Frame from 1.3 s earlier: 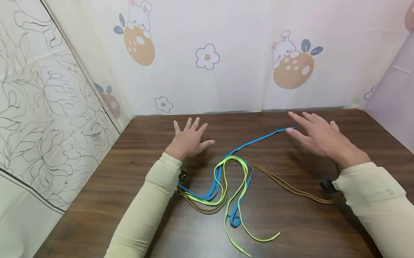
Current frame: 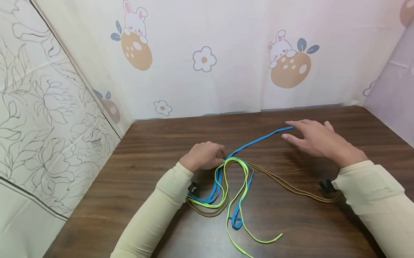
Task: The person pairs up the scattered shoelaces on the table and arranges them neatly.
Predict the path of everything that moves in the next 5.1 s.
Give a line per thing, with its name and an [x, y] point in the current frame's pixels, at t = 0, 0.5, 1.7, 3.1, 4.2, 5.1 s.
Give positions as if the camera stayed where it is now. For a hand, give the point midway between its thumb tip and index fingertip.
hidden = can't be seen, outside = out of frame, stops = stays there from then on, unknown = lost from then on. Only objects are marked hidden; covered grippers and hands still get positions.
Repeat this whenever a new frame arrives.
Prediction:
left hand: [231, 159] [234, 157] [228, 161] [239, 150] [232, 152] [224, 149]
right hand: [291, 129] [289, 135] [268, 140] [259, 153] [273, 151] [277, 149]

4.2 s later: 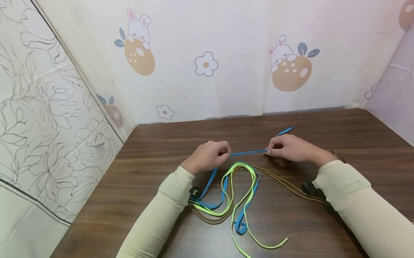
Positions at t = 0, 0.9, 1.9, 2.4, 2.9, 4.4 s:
blue flat shoelace: [241, 153] [241, 151] [242, 139] [245, 135] [246, 131] [247, 124]
left hand: [235, 155] [227, 153] [217, 146] [211, 143] [208, 141] [194, 130]
right hand: [276, 154] [280, 152] [288, 134] [297, 128] [302, 125] [319, 119]

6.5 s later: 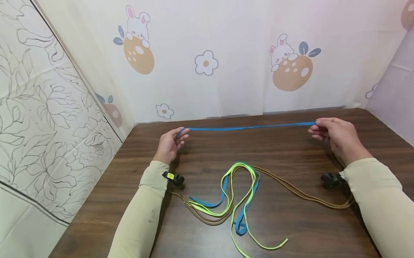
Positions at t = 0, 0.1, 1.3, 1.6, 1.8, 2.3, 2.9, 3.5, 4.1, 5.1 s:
left hand: [188, 128] [188, 128] [190, 131] [190, 132] [190, 132] [185, 132] [183, 131] [185, 129] [196, 132] [214, 137]
right hand: [323, 120] [324, 120] [317, 122] [319, 120] [321, 119] [322, 120] [328, 116] [341, 112] [333, 116] [292, 127]

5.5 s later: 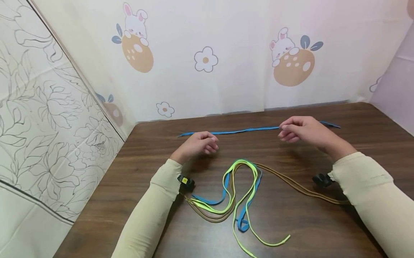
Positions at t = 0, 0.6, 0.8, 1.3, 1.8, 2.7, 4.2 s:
blue flat shoelace: [261, 174] [261, 174] [261, 174] [261, 174] [259, 171] [256, 165] [253, 155]
left hand: [222, 141] [226, 144] [226, 144] [228, 147] [228, 148] [229, 149] [237, 153]
right hand: [288, 127] [275, 147] [274, 155] [267, 166] [264, 168] [268, 168] [263, 157]

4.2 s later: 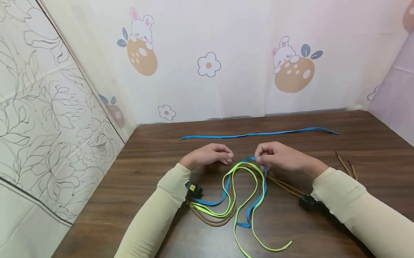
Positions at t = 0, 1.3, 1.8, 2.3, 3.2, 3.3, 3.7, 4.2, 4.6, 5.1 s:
blue flat shoelace: [254, 159] [250, 158] [247, 158] [247, 150] [243, 138] [243, 138] [244, 138] stops
left hand: [238, 157] [253, 164] [247, 168] [235, 152] [221, 136] [220, 135] [221, 134] [218, 134] stops
right hand: [264, 162] [261, 162] [261, 160] [266, 153] [275, 144] [276, 145] [277, 143] [280, 141] [282, 139] [288, 135]

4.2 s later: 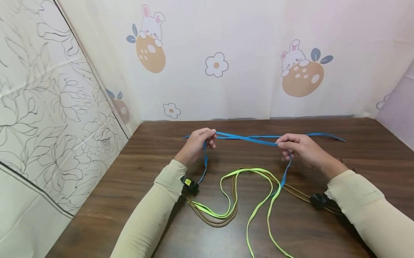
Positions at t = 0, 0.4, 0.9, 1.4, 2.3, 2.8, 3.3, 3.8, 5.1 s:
blue flat shoelace: [248, 139] [248, 138] [248, 137] [249, 136] [253, 135] [255, 133] [256, 131] [255, 132] [254, 135]
left hand: [222, 135] [220, 134] [219, 134] [218, 135] [215, 135] [211, 135] [207, 133] [205, 132] [199, 131]
right hand: [285, 145] [287, 143] [294, 139] [298, 137] [311, 132] [318, 130] [323, 129] [323, 129] [320, 129]

